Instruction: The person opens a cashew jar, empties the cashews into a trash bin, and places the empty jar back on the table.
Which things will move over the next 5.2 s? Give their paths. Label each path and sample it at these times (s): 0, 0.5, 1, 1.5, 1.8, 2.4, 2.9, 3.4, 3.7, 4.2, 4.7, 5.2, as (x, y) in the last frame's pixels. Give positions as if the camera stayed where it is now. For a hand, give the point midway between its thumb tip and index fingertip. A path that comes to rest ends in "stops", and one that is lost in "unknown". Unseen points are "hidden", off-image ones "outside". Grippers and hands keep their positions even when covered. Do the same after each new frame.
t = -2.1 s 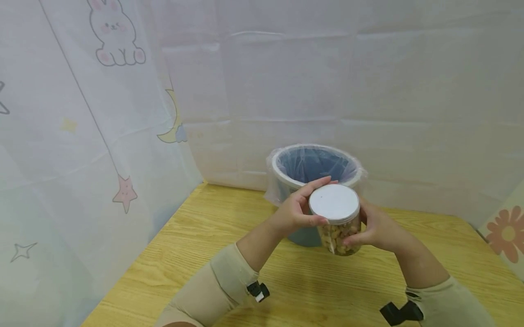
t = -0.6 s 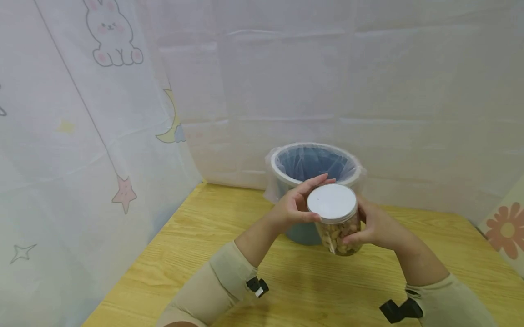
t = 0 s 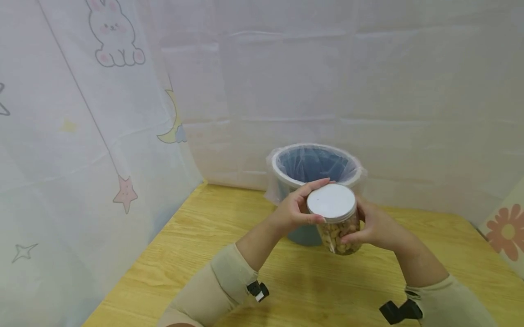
left hand: (334, 199) (334, 199) (330, 199) (324, 197) (326, 199) (330, 201) (332, 197) (329, 191) (325, 190) (325, 192) (326, 196) (329, 196)

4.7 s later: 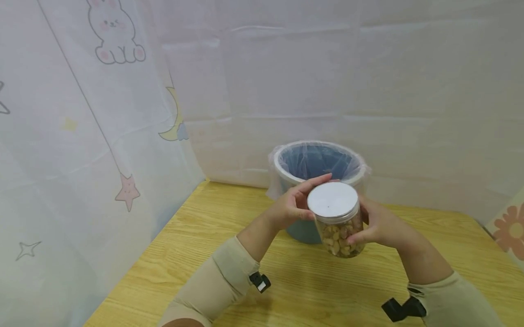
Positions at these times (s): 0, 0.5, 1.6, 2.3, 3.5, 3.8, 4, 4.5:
clear plastic cashew jar: (339, 229) (339, 226) (341, 218) (343, 228) (341, 230) (340, 226) (340, 223) (339, 219)
right hand: (346, 219) (345, 216) (346, 208) (350, 219) (348, 221) (346, 216) (346, 213) (345, 208)

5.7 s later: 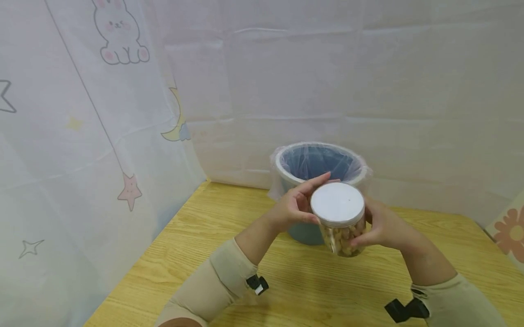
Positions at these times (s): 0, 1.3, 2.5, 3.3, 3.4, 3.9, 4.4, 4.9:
clear plastic cashew jar: (342, 230) (341, 227) (342, 222) (341, 221) (341, 221) (348, 219) (358, 216) (370, 212)
white round jar lid: (337, 203) (336, 199) (337, 194) (328, 188) (327, 189) (318, 190) (311, 192) (310, 199)
left hand: (331, 196) (338, 195) (339, 192) (329, 187) (329, 187) (319, 187) (311, 189) (312, 197)
right hand: (350, 220) (347, 215) (348, 211) (347, 210) (347, 211) (352, 212) (364, 210) (376, 207)

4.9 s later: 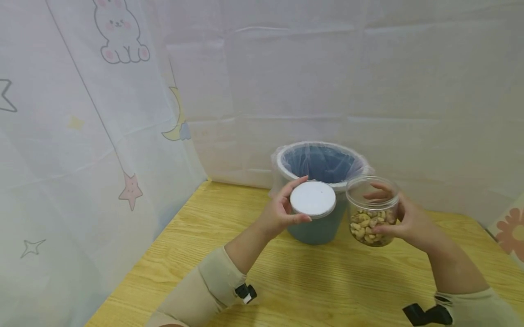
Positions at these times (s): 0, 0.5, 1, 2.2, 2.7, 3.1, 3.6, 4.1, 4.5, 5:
clear plastic cashew jar: (373, 212) (379, 208) (382, 208) (387, 207) stops
white round jar lid: (313, 199) (318, 211) (325, 225) (330, 246) (327, 249) (324, 252) (320, 256) (317, 261) (317, 263) (316, 265)
left hand: (314, 197) (320, 209) (327, 224) (333, 246) (331, 249) (329, 251) (326, 255) (324, 259) stops
right hand: (379, 207) (386, 204) (388, 203) (392, 202) stops

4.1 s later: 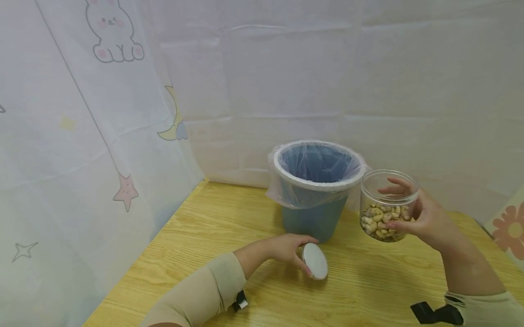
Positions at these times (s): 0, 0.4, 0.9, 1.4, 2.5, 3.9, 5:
white round jar lid: (314, 261) (315, 262) (313, 265) (311, 264) (307, 269) stops
left hand: (321, 259) (322, 260) (320, 263) (317, 263) (310, 267) (318, 252) (319, 214)

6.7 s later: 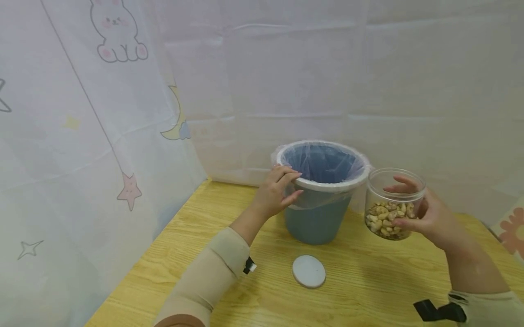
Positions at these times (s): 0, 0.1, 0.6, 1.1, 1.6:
clear plastic cashew jar: (394, 204) (396, 203) (395, 187) (395, 170) hidden
right hand: (400, 198) (402, 197) (400, 181) (399, 163) unknown

